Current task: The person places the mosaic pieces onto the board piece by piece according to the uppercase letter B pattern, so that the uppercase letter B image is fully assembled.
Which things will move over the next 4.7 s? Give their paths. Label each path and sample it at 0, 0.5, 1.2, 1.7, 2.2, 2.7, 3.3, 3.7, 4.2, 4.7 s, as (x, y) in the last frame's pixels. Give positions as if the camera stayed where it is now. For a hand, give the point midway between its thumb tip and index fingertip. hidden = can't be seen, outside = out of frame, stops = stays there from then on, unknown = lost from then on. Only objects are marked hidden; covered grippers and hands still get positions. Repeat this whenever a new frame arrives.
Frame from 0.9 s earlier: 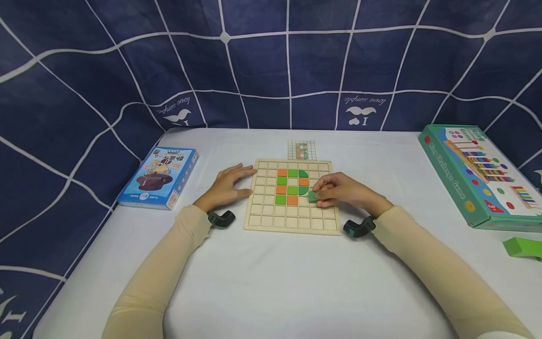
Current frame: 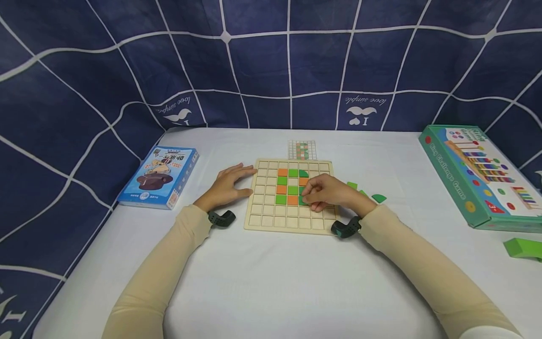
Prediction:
orange square tile: (348, 197) (348, 197) (348, 197) (348, 197) (348, 197) (348, 197) (349, 197) (343, 192) (322, 192) (297, 197)
right hand: (301, 202) (303, 203) (317, 185) (348, 179) (356, 184) (353, 198) (352, 199) (347, 196) (326, 195) (300, 200)

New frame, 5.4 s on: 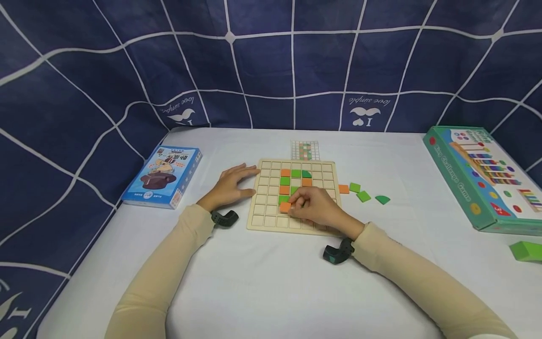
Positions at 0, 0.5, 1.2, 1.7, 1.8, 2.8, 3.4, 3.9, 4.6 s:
light green square tile: (363, 196) (363, 196) (363, 196) (363, 196) (363, 196) (363, 196) (363, 196) (363, 199) (352, 198)
right hand: (286, 211) (283, 214) (290, 211) (325, 199) (330, 198) (366, 192) (368, 197) (367, 201) (356, 203)

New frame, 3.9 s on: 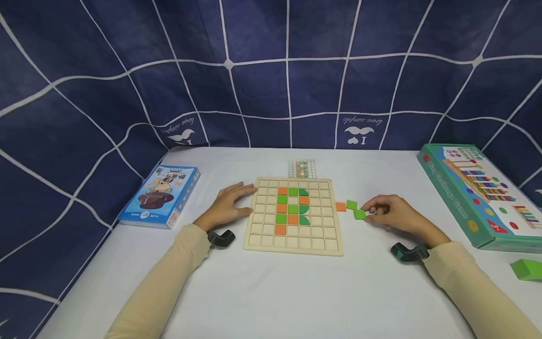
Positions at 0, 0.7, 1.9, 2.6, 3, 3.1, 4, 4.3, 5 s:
light green square tile: (360, 215) (348, 213) (294, 234) (280, 240) stops
right hand: (365, 217) (353, 218) (298, 240) (285, 247) (283, 247) (283, 248) (287, 238) (310, 218) (345, 197)

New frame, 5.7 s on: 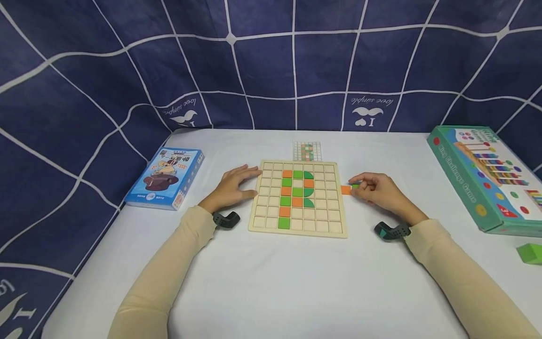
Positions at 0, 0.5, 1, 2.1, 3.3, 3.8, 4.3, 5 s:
orange square tile: (346, 189) (346, 189) (346, 187) (305, 204) (297, 223) stops
right hand: (351, 188) (350, 192) (352, 190) (309, 209) (300, 227) (301, 221) (330, 188) (372, 170)

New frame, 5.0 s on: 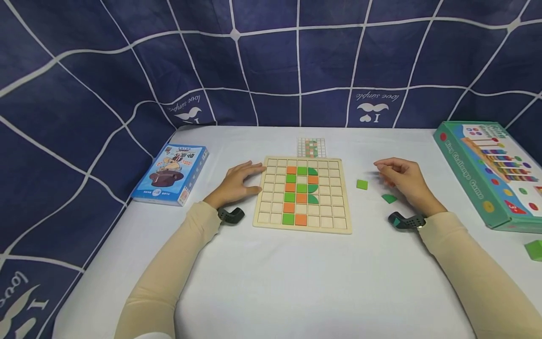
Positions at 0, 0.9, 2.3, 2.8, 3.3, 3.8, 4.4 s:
light green square tile: (362, 185) (362, 184) (346, 181) (325, 192) (314, 205) stops
right hand: (377, 167) (368, 183) (352, 186) (330, 197) (319, 210) stops

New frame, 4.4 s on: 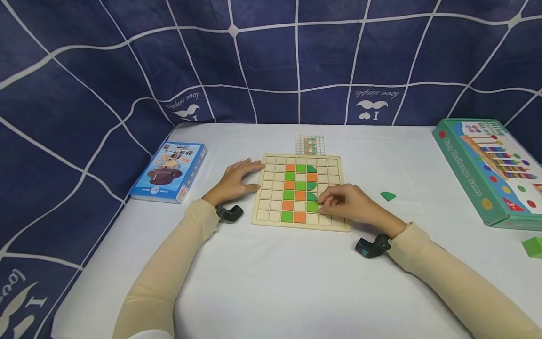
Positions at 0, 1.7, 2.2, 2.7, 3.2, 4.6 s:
dark green quarter-circle tile: (388, 196) (385, 196) (391, 194) (383, 191) (358, 202) (311, 217)
right hand: (320, 209) (386, 194) (389, 198) (384, 189) (361, 201) (312, 219)

